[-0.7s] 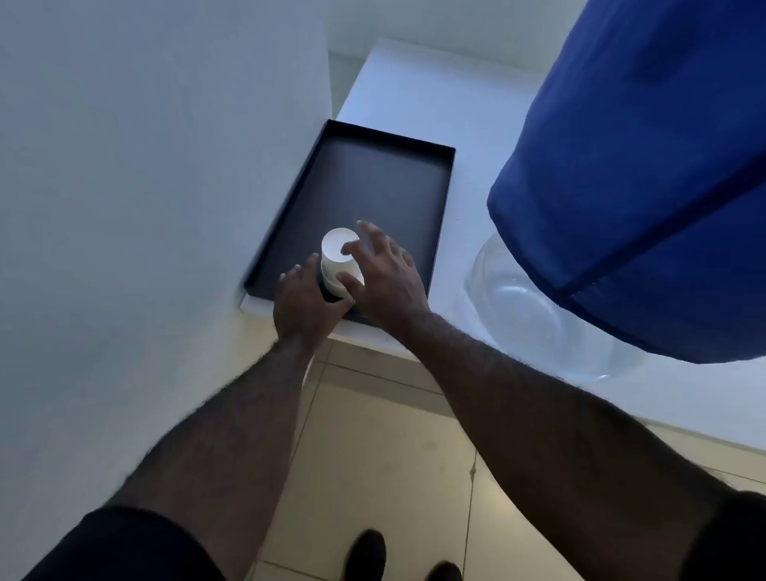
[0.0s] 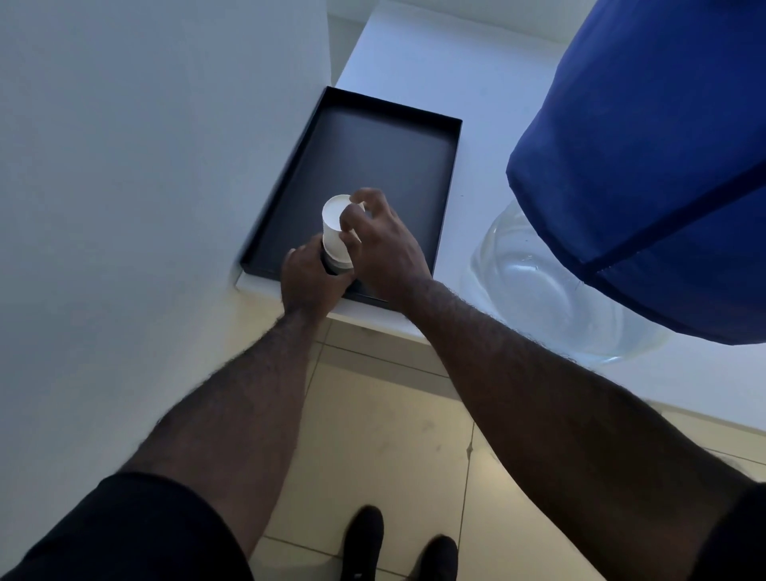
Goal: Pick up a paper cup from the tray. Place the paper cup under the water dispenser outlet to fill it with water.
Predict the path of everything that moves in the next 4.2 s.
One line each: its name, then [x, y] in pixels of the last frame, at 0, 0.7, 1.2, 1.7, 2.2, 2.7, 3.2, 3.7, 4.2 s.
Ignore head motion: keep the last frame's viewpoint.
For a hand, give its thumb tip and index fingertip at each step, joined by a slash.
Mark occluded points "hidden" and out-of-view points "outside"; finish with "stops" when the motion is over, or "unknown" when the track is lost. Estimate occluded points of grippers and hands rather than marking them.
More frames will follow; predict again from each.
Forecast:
white paper cup: [340, 228] [388, 190] [404, 242] [457, 323] [483, 423] [523, 403] stops
left hand: [359, 267]/[336, 245] [363, 248]/[288, 195] [422, 244]/[385, 200] [475, 355]/[457, 284] [559, 423]/[546, 350] [544, 436]/[545, 391] [545, 427]/[540, 391] [562, 398]/[548, 389] [562, 398]/[547, 388]
right hand: [348, 238]/[351, 225] [420, 194]/[424, 194] [431, 266]/[424, 262] [427, 346]/[474, 302] [454, 434]/[485, 407] [499, 411]/[530, 392] [498, 406]/[525, 390] [498, 404]/[529, 387] [500, 403]/[530, 386]

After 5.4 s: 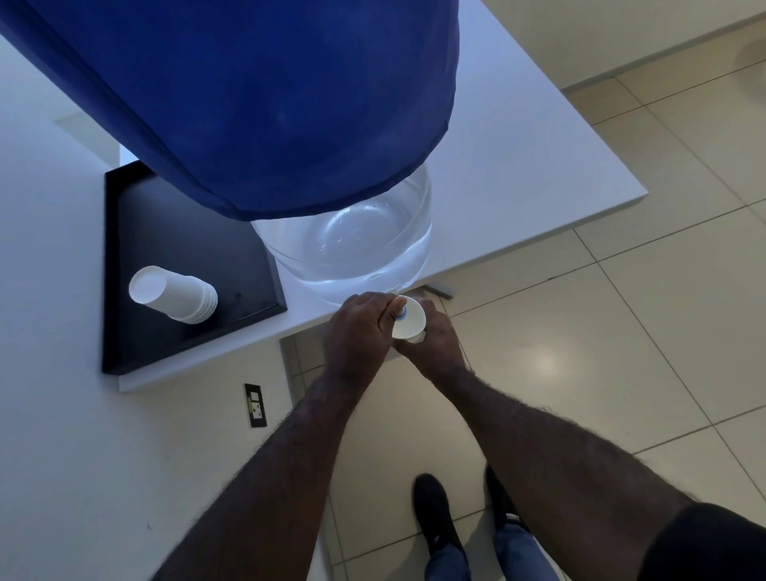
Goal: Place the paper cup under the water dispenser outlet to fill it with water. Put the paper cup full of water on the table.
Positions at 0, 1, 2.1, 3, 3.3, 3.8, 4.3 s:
white paper cup: [409, 320] [412, 321] [414, 327] [486, 241] [480, 206] [468, 206] [472, 207]
left hand: [399, 300]/[393, 299] [399, 300]/[393, 298] [406, 331]/[399, 315] [413, 332]/[409, 315] [409, 329]/[409, 314] stops
right hand: [385, 335]/[404, 305] [385, 338]/[404, 306] [389, 344]/[410, 313] [457, 260]/[496, 227] [455, 225]/[493, 196] [449, 224]/[480, 197] [458, 235]/[512, 185]

